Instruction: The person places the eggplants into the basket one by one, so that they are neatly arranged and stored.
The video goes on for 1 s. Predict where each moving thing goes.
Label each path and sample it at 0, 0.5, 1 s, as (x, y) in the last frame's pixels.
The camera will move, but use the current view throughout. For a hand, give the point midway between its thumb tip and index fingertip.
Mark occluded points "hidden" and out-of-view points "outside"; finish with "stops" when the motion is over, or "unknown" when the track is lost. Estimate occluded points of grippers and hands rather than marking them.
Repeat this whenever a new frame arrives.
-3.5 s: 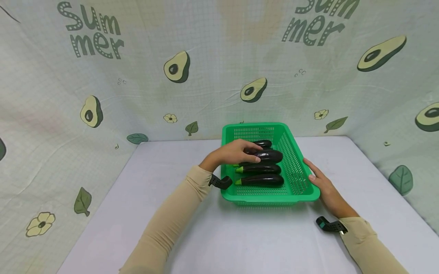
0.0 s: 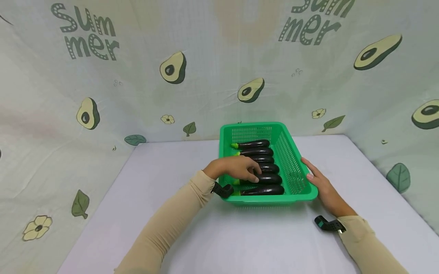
left hand: (262, 181) (256, 170) (232, 160)

